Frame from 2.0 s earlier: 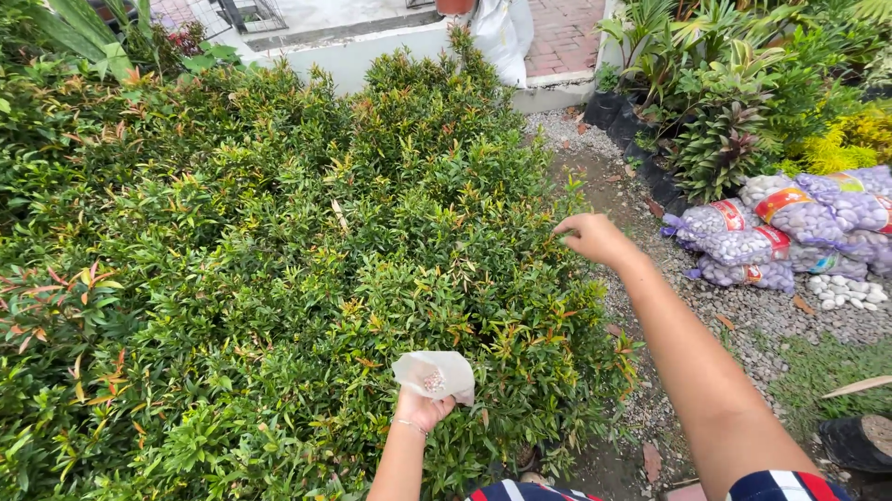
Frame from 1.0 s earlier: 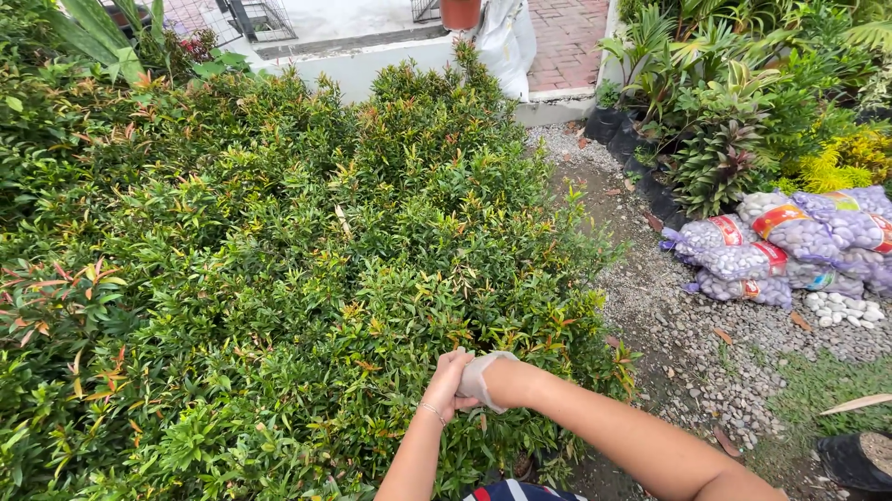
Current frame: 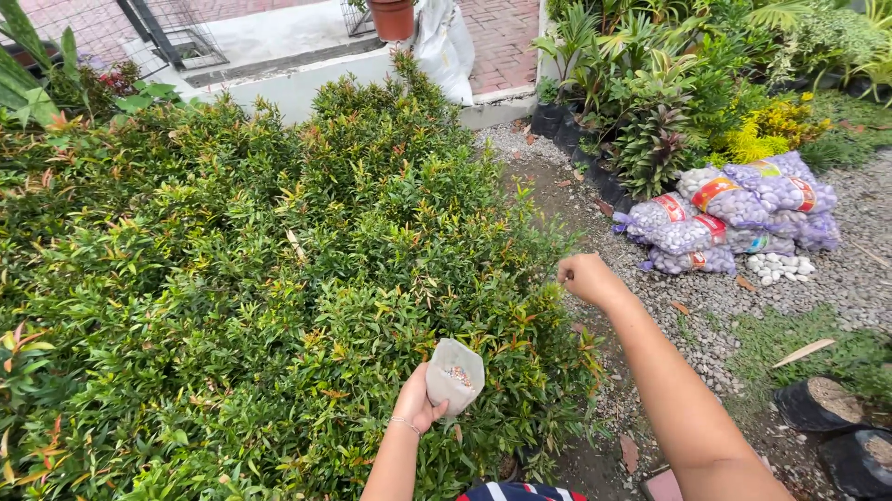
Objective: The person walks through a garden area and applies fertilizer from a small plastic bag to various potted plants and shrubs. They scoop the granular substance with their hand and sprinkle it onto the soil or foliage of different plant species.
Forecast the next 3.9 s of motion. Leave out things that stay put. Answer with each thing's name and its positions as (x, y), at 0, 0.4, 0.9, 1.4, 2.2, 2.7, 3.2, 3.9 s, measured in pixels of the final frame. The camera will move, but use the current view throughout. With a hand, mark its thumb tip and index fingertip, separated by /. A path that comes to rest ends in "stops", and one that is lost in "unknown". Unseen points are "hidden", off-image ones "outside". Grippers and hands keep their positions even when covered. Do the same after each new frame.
translucent plastic fertilizer container: (454, 377) (471, 366) (490, 352) (545, 353) (535, 339) (467, 348) (386, 387) (368, 405)
left hand: (427, 362)/(447, 363) (447, 352)/(463, 355) (476, 333)/(491, 338) (536, 326)/(542, 332) (513, 323)/(529, 325) (441, 341)/(457, 339) (359, 391)/(375, 381) (341, 400)/(356, 395)
right hand: (567, 282)/(560, 280) (578, 217)/(568, 204) (521, 355)/(507, 355) (543, 369)/(544, 363) (587, 163)/(577, 153) (506, 140)/(492, 134) (346, 208)/(330, 209) (372, 421)/(375, 414)

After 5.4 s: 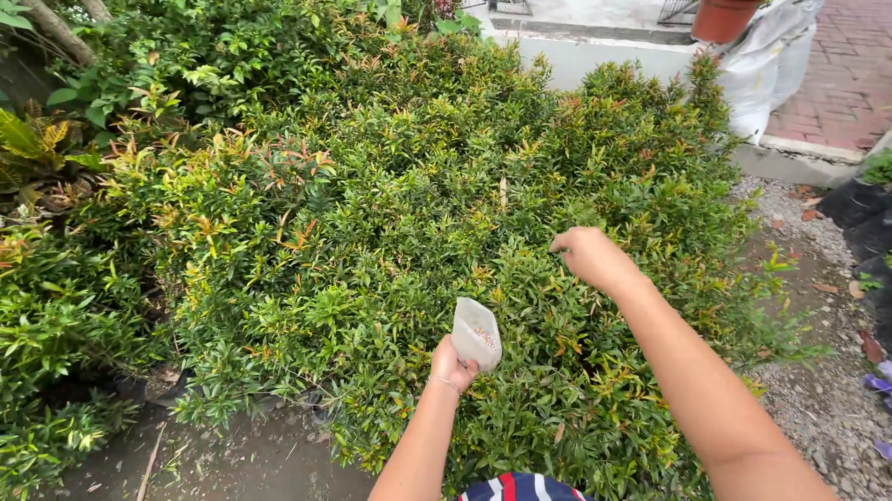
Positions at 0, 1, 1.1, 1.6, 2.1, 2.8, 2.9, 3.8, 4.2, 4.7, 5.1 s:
translucent plastic fertilizer container: (475, 334) (471, 356) (471, 352) (454, 330) (458, 338) (457, 342) (446, 338) (410, 323) (420, 329) (409, 339) (387, 335)
left hand: (456, 334)/(471, 325) (451, 336)/(462, 342) (449, 334)/(462, 339) (426, 329)/(443, 321) (436, 328)/(449, 328) (429, 331)/(444, 330) (420, 335)/(436, 328) (386, 331)/(396, 315) (391, 317)/(402, 319) (379, 326)/(390, 325) (357, 339)/(368, 327)
right hand: (564, 249)/(553, 244) (473, 368)/(473, 363) (480, 352)/(476, 352) (507, 187)/(496, 174) (465, 346)/(461, 345) (469, 333)/(463, 333) (464, 316)/(456, 311) (427, 256)/(416, 248) (420, 340)/(417, 336) (413, 345)/(409, 338) (369, 199)/(359, 191)

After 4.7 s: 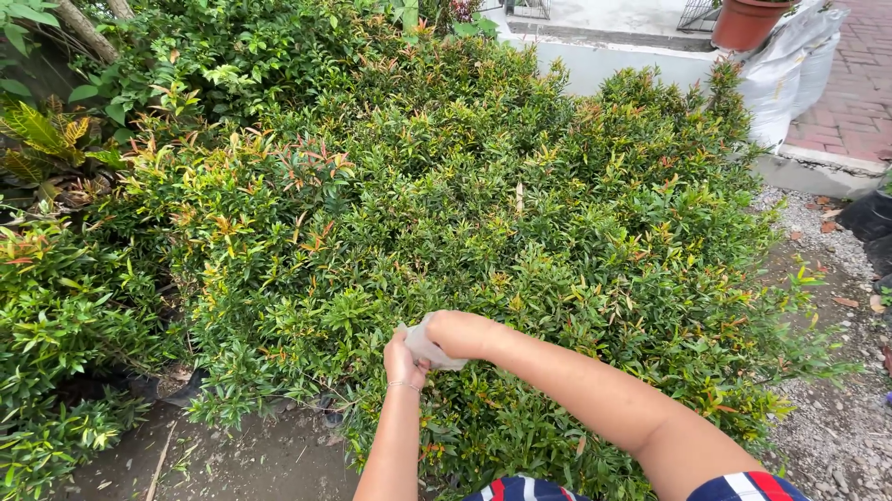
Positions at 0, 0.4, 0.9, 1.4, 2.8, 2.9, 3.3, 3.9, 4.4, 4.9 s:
translucent plastic fertilizer container: (432, 345) (409, 340) (408, 343) (447, 336) (400, 338) (413, 335) (460, 327) (558, 333) (598, 353) (619, 362)
left hand: (403, 331)/(413, 331) (379, 343)/(390, 332) (385, 347)/(394, 332) (421, 325)/(431, 324) (378, 342)/(388, 326) (389, 335)/(399, 321) (434, 322)/(446, 310) (524, 320)/(541, 315) (578, 326)/(588, 332) (601, 326)/(605, 330)
right hand: (441, 352)/(437, 345) (407, 203)/(397, 195) (457, 280)/(443, 277) (450, 347)/(447, 342) (400, 214)/(392, 206) (432, 203)/(421, 194) (577, 148)/(572, 135) (639, 297)/(624, 290) (609, 372)/(603, 366) (632, 394)/(634, 398)

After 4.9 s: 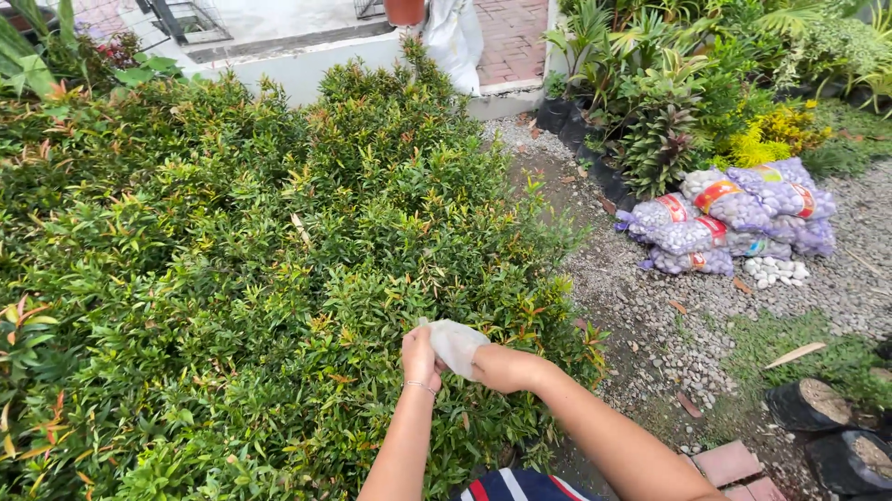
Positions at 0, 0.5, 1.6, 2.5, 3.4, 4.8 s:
translucent plastic fertilizer container: (456, 347) (460, 335) (426, 379) (645, 355) (809, 292) (685, 81)
left hand: (425, 327)/(431, 327) (419, 324)/(445, 320) (382, 347)/(429, 348) (618, 312)/(648, 332) (806, 258)/(801, 281) (677, 65)/(689, 75)
right hand: (477, 372)/(481, 372) (498, 351)/(476, 330) (442, 387)/(441, 384) (651, 356)/(648, 338) (815, 268)/(820, 264) (708, 49)/(698, 48)

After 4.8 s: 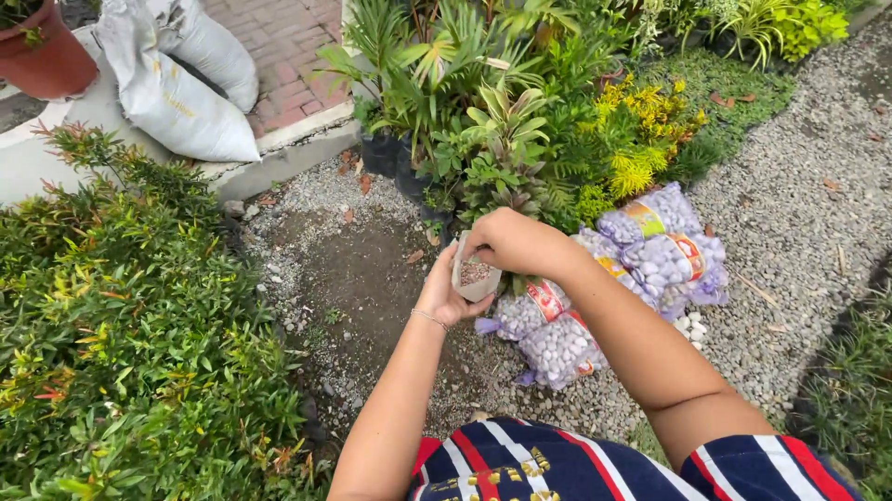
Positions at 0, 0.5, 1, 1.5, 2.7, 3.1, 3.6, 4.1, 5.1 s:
translucent plastic fertilizer container: (474, 270) (439, 173) (382, 110) (351, 64) (295, 22) (298, 33) (306, 38) (338, 35) (355, 36)
left hand: (453, 243)/(480, 251) (420, 158)/(444, 166) (367, 100)/(389, 109) (336, 57)/(355, 63) (281, 9)/(299, 20) (287, 21)/(304, 31) (295, 25)/(311, 36) (327, 25)/(342, 36) (351, 23)/(363, 36)
right hand: (483, 260)/(465, 255) (455, 108)/(447, 100) (475, 54)/(474, 48) (474, 72)/(468, 72) (384, 55)/(379, 54) (391, 84)/(388, 85) (384, 69)/(382, 71) (323, 26)/(325, 28) (347, 33)/(350, 34)

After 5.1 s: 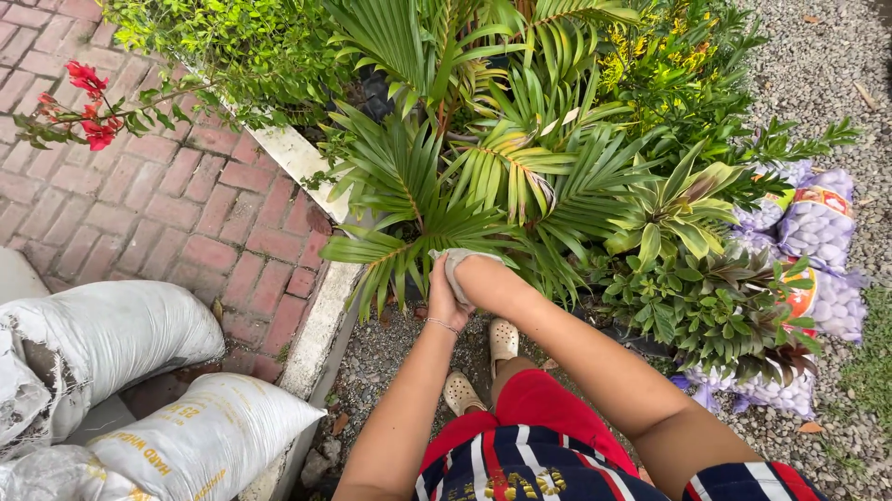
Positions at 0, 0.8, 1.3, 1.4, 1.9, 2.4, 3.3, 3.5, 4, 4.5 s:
translucent plastic fertilizer container: (459, 267) (470, 208) (470, 208) (462, 201) (433, 205) (439, 213) (444, 209) (443, 225) (434, 301) (453, 317)
left hand: (441, 253)/(462, 254) (451, 186)/(461, 190) (451, 197)/(471, 191) (441, 194)/(461, 185) (410, 196)/(425, 186) (415, 202)/(430, 194) (417, 200)/(434, 189) (425, 215)/(443, 205) (410, 279)/(429, 279) (443, 295)/(466, 297)
right hand: (469, 286)/(466, 279) (485, 209)/(481, 206) (492, 178)/(480, 175) (495, 144)/(484, 143) (469, 106)/(469, 102) (468, 130)/(462, 129) (465, 138)/(453, 136) (455, 197)/(444, 194) (431, 314)/(420, 300) (463, 332)/(458, 323)

